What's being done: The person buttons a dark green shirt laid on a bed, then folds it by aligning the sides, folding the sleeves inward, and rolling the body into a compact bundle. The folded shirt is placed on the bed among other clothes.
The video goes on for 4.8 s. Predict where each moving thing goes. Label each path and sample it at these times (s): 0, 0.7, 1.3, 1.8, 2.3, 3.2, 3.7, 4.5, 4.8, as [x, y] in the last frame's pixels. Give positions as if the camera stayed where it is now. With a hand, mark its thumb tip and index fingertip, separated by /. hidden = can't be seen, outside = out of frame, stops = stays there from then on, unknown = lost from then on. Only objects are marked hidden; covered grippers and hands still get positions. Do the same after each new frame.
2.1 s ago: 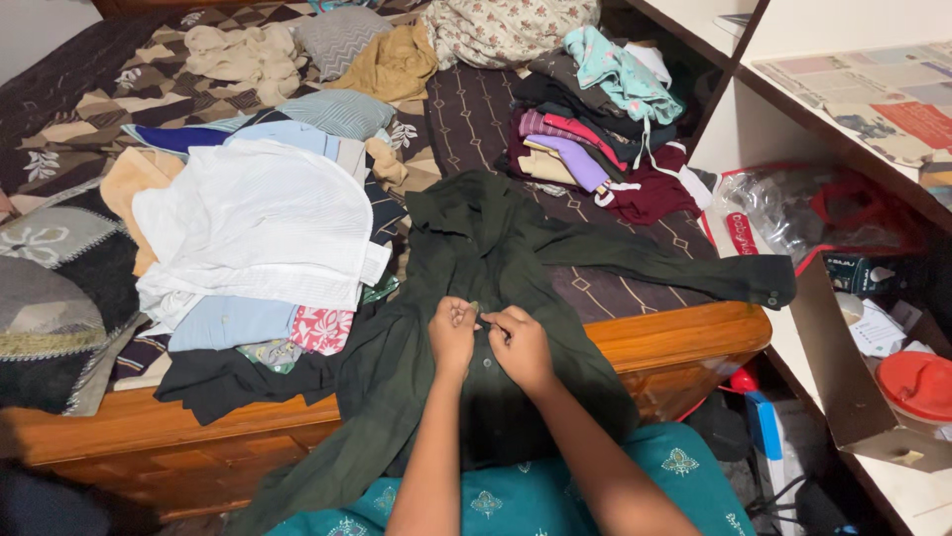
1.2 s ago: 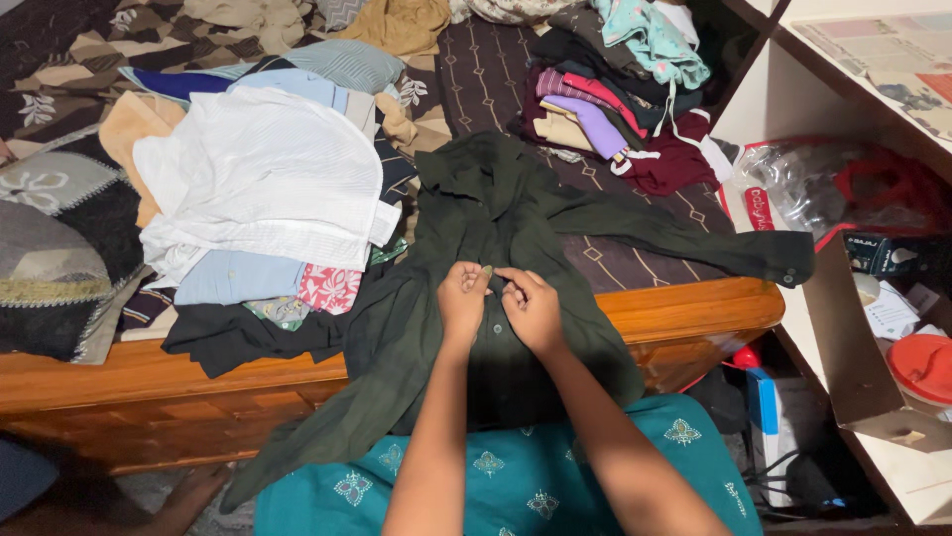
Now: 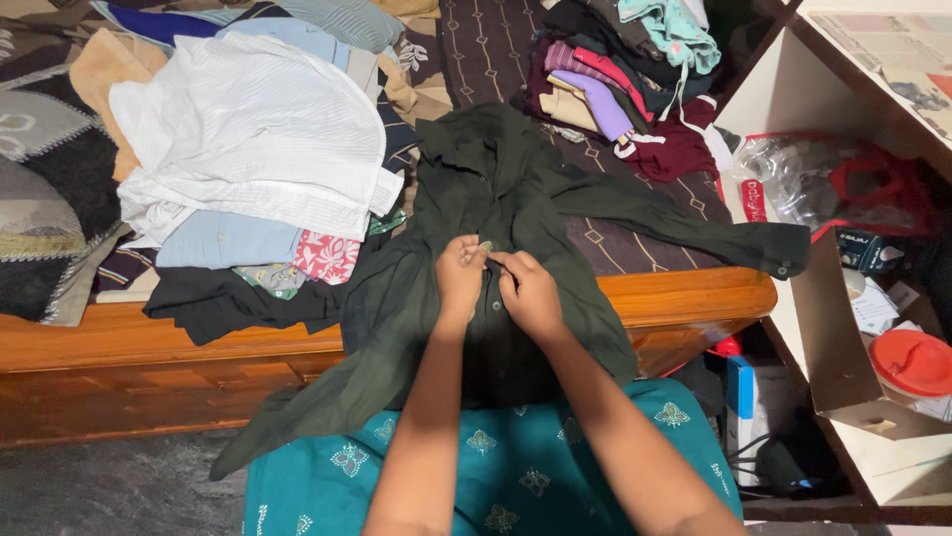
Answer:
dark green button-up shirt: [495, 243] [495, 244] [494, 243] [493, 245] [494, 250] [499, 290] [506, 283] [498, 283] [498, 283]
left hand: [486, 247]/[480, 239] [489, 251]/[485, 246] [494, 255]/[490, 251] [492, 254]/[494, 255] [490, 259]/[494, 260] [541, 335]/[531, 330] [517, 307]/[505, 299] [492, 300]/[493, 299] [492, 300]/[493, 299]
right hand: [504, 270]/[492, 254] [500, 256]/[504, 253] [506, 257]/[506, 253] [508, 257]/[504, 257] [510, 259]/[504, 261] [538, 283]/[535, 284] [533, 291]/[536, 286] [514, 300]/[513, 304] [508, 293]/[525, 306]

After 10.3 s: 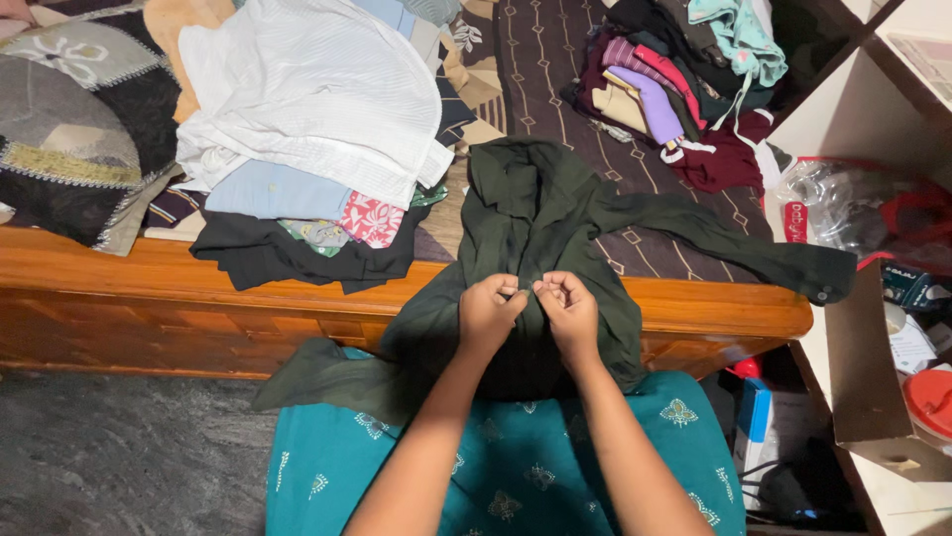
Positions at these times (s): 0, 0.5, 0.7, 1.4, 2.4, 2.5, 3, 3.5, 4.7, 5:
dark green button-up shirt: [528, 274] [528, 270] [528, 270] [524, 272] [543, 286] [544, 286] [549, 285] [539, 286] [532, 285] [531, 287]
left hand: [525, 295]/[518, 284] [525, 295]/[520, 284] [527, 296]/[521, 284] [519, 296]/[519, 290] [552, 298]/[551, 286] [543, 289]/[540, 270] [535, 281]/[532, 282] [523, 281]/[523, 279] [531, 284]/[527, 285] [524, 283]/[520, 279]
right hand: [539, 285]/[542, 280] [537, 285]/[539, 284] [536, 283]/[538, 285] [533, 282]/[535, 285] [569, 276]/[570, 284] [571, 276]/[570, 279] [585, 270]/[581, 271] [543, 287]/[554, 291] [534, 292]/[537, 289] [528, 292]/[534, 288]

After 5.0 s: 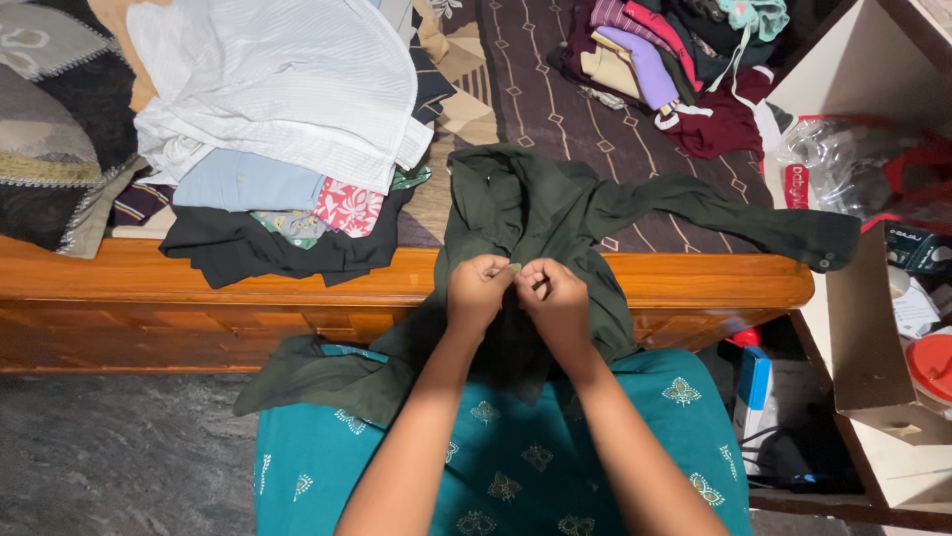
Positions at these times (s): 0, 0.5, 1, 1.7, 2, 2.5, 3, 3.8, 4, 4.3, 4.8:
dark green button-up shirt: [524, 271] [525, 269] [522, 270] [524, 272] [521, 269] [527, 273] [532, 271] [547, 307] [534, 309] [538, 307] [526, 307]
left hand: [516, 266]/[512, 263] [512, 263]/[511, 263] [507, 264]/[506, 266] [512, 270]/[506, 267] [544, 292]/[540, 289] [500, 220]/[462, 203] [450, 211]/[458, 195] [523, 296]/[513, 269] [472, 281]/[460, 248] [478, 274]/[473, 236] [439, 243]/[453, 215]
right hand: [519, 276]/[526, 272] [518, 278]/[524, 274] [514, 280]/[523, 275] [524, 278]/[526, 280] [580, 237]/[581, 231] [571, 254]/[601, 214] [637, 232]/[621, 224] [600, 244]/[601, 226] [614, 256]/[608, 237] [614, 233]/[605, 237] [582, 285]/[592, 275]

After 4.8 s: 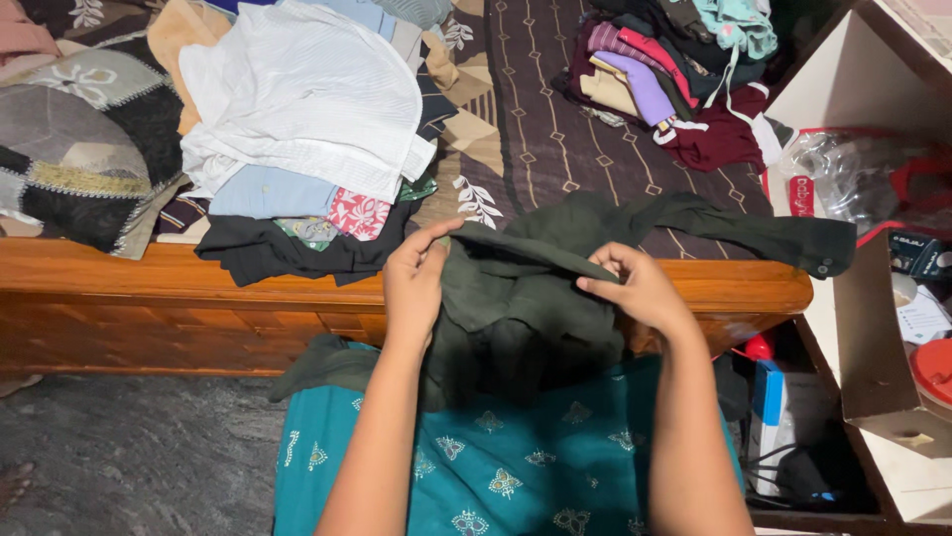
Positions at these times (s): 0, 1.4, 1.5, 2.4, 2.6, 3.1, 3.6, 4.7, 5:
left hand: [446, 244]/[459, 220] [491, 287]/[486, 279] [483, 279]/[483, 273] [488, 272]/[490, 263] [505, 268]/[504, 264] [510, 284]/[511, 283] [497, 273]/[493, 274] [511, 279]/[504, 271] [508, 279]/[502, 268]
right hand: [580, 285]/[589, 276] [561, 299]/[551, 281] [564, 301]/[558, 280] [585, 272]/[584, 264] [551, 290]/[549, 279] [532, 295]/[534, 280] [515, 297]/[519, 280] [523, 276]/[525, 265] [521, 282]/[521, 270]

